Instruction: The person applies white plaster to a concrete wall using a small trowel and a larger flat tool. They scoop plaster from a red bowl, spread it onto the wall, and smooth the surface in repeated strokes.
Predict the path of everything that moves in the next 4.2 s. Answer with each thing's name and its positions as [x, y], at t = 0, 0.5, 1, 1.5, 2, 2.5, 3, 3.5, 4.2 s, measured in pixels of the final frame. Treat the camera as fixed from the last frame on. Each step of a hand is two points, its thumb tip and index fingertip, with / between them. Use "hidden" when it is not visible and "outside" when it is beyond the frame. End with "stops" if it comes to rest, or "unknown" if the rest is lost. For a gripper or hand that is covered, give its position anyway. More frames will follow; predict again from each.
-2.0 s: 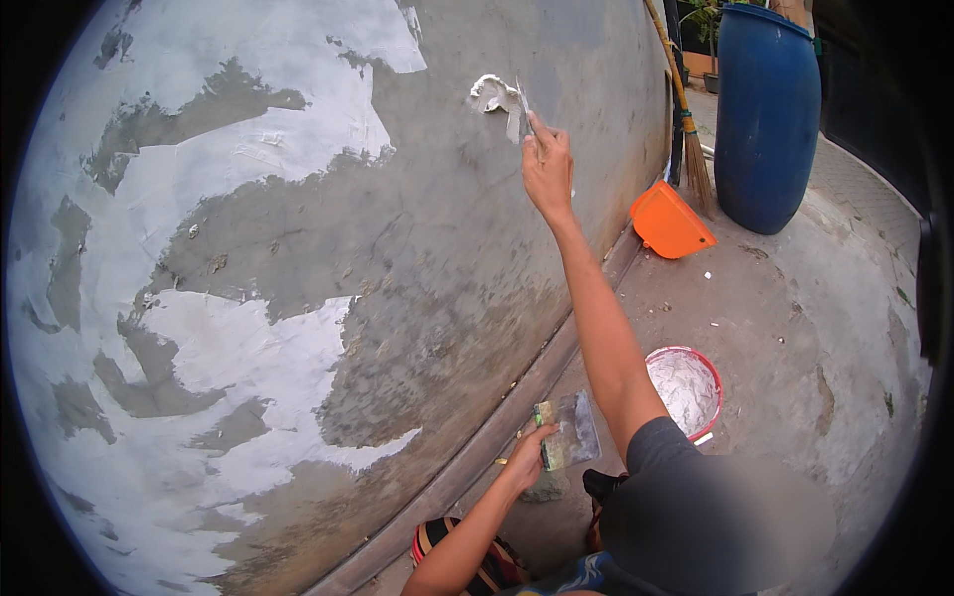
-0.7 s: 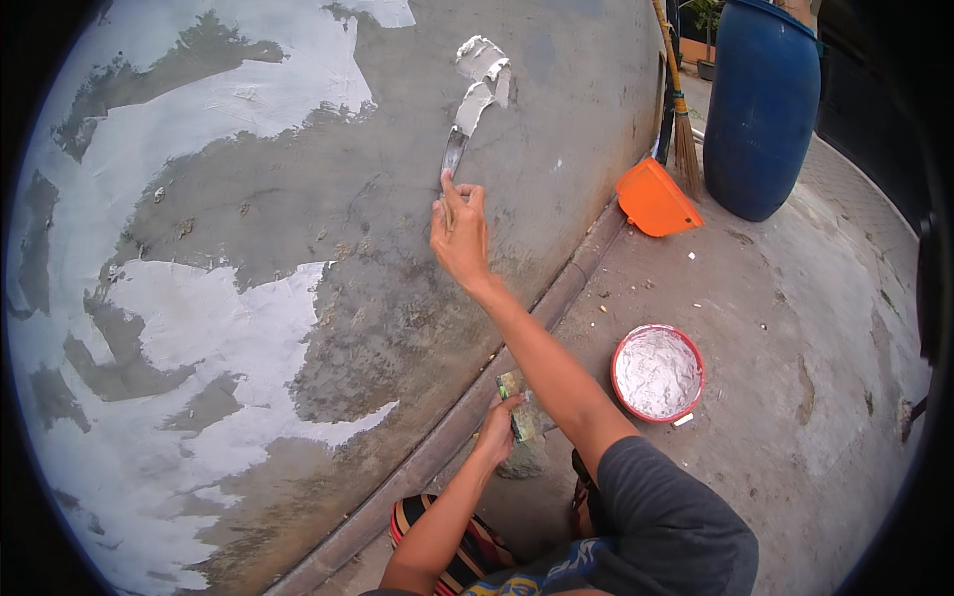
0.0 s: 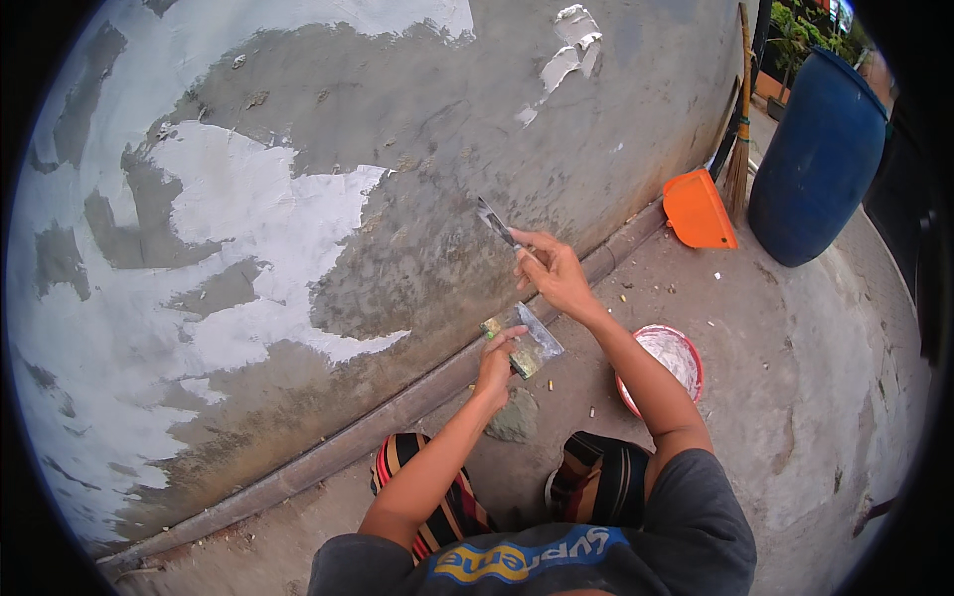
small putty knife with wooden handle: [504, 234] [508, 289] [490, 331] [523, 339] [523, 344] [524, 342] stops
wide flat metal scraper with green edge: [523, 340] [506, 323] [497, 293] [526, 293] [652, 90] [628, 46] [569, 78] [629, 53] [557, 51]
left hand: [512, 343]/[526, 327] [507, 309]/[519, 302] [501, 316]/[502, 298] [532, 324]/[537, 299] [531, 329]/[554, 323] [532, 329]/[557, 330] [539, 333]/[562, 336] stops
right hand: [516, 253]/[509, 225] [528, 291]/[516, 271] [563, 313]/[541, 339] [551, 303]/[540, 295] [649, 94]/[653, 89] [627, 47]/[629, 51] [575, 95]/[576, 77] [626, 53]/[631, 55] [571, 57]/[577, 46]

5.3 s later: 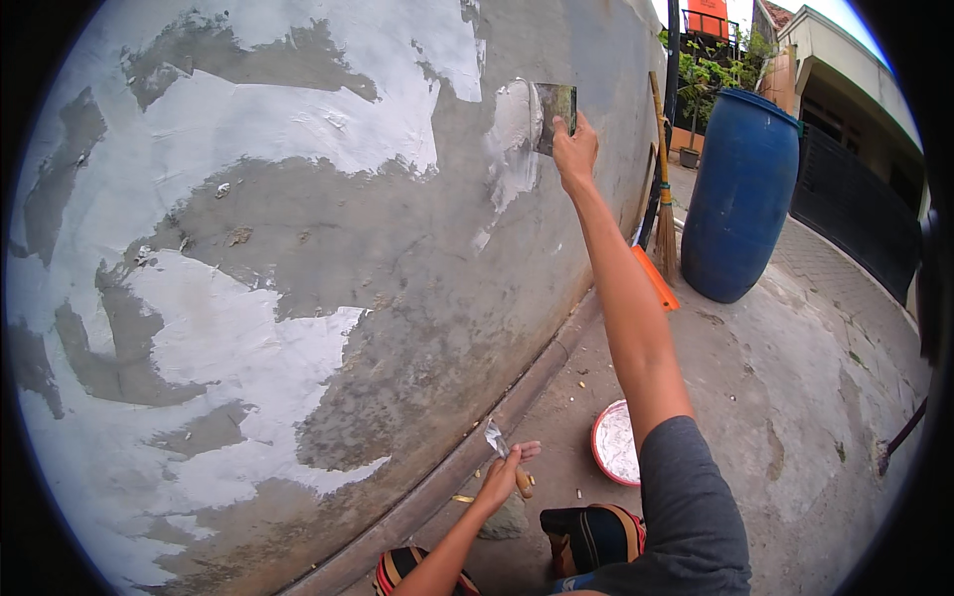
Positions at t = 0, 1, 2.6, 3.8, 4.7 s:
wide flat metal scraper with green edge: [555, 118] [516, 85] [525, 91] [525, 159] [539, 127]
right hand: [561, 116]/[562, 112] [516, 100]/[516, 77] [533, 101]/[528, 84] [542, 171]/[537, 147] [558, 149]/[545, 125]

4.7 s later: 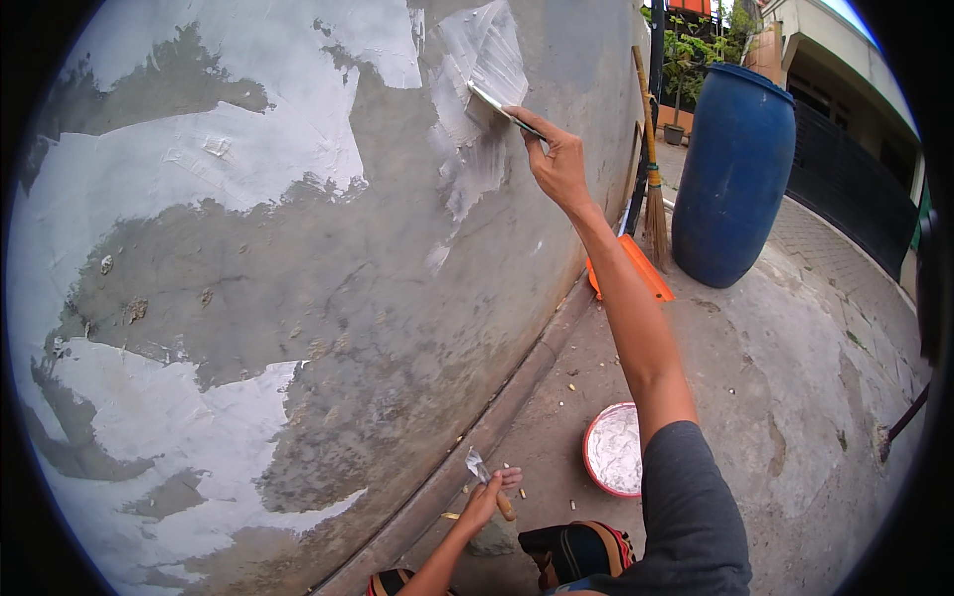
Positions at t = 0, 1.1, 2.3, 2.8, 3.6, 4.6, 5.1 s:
wide flat metal scraper with green edge: [504, 112] [522, 67] [520, 185] [511, 155] [537, 159] [445, 198] [411, 224]
right hand: [528, 137]/[510, 108] [539, 81]/[531, 59] [529, 198]/[524, 175] [525, 181]/[518, 155] [542, 177]/[544, 160] [471, 226]/[464, 195] [421, 272]/[419, 226]

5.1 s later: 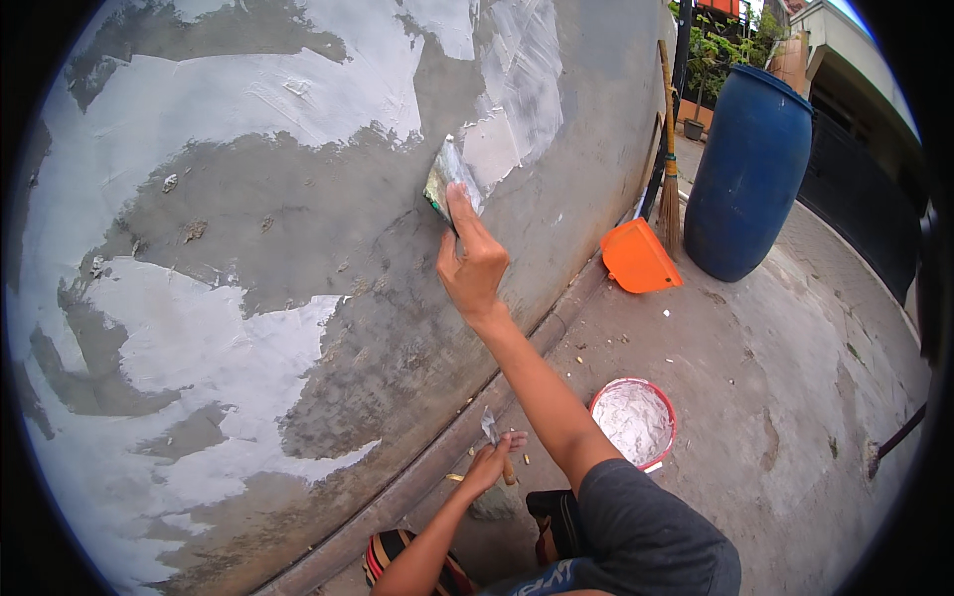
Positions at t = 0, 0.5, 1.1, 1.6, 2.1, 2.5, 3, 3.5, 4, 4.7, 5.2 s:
wide flat metal scraper with green edge: [452, 182] [540, 155] [527, 148] [399, 167] [515, 116] [395, 165] [522, 46] [565, 77] [505, 40] [520, 88] [528, 132]
right hand: [457, 226]/[460, 183] [542, 168]/[548, 158] [514, 175]/[522, 153] [427, 196]/[425, 160] [511, 130]/[512, 125] [423, 186]/[424, 155] [516, 69]/[520, 57] [560, 88]/[559, 94] [502, 49]/[503, 56] [518, 114]/[524, 95] [528, 158]/[533, 142]

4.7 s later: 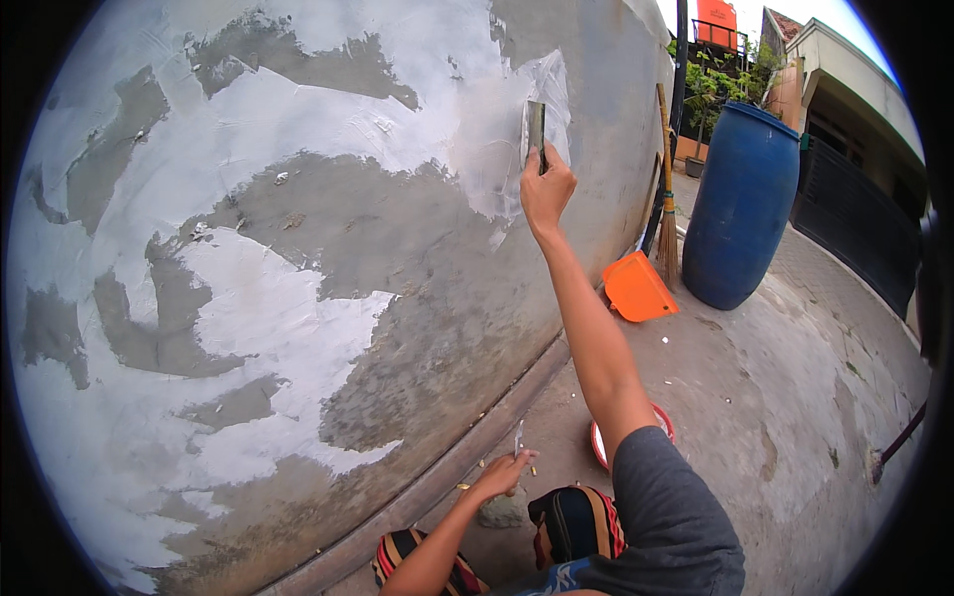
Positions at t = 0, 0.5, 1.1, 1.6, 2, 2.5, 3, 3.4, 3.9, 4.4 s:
wide flat metal scraper with green edge: [534, 136] [540, 172] [455, 230] [542, 132] [435, 185] [485, 99] [316, 158] [455, 72] [375, 105] [279, 174]
left hand: [523, 449]/[533, 453] [523, 453]/[530, 459] [525, 454]/[532, 459] [525, 455]/[531, 458] [527, 457]/[532, 466] [525, 456]/[530, 459] [523, 462]/[526, 466] stops
right hand: [532, 157]/[536, 141] [540, 193]/[544, 180] [477, 254]/[468, 231] [544, 148]/[551, 133] [462, 209]/[464, 187] [485, 122]/[492, 96] [350, 194]/[321, 154] [470, 93]/[469, 72] [405, 137]/[392, 110] [345, 180]/[319, 152]

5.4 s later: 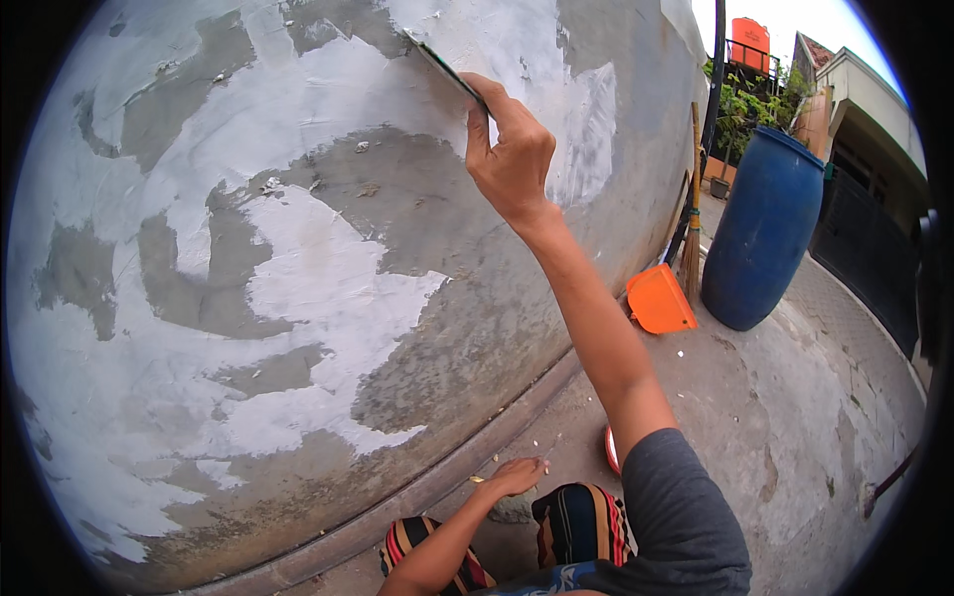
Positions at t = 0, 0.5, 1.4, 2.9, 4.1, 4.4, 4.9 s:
small putty knife with wooden handle: [544, 458] [545, 457] [545, 457] [500, 423] [540, 428] [606, 371] [608, 398]
wide flat metal scraper with green edge: [446, 72] [504, 35] [428, 70] [543, 308] [539, 387] [517, 384] [534, 392]
right hand: [474, 105]/[467, 80] [519, 63]/[519, 45] [459, 109]/[449, 79] [563, 322]/[551, 315] [534, 419]/[526, 421] [608, 386]/[610, 383] [617, 407]/[622, 401]

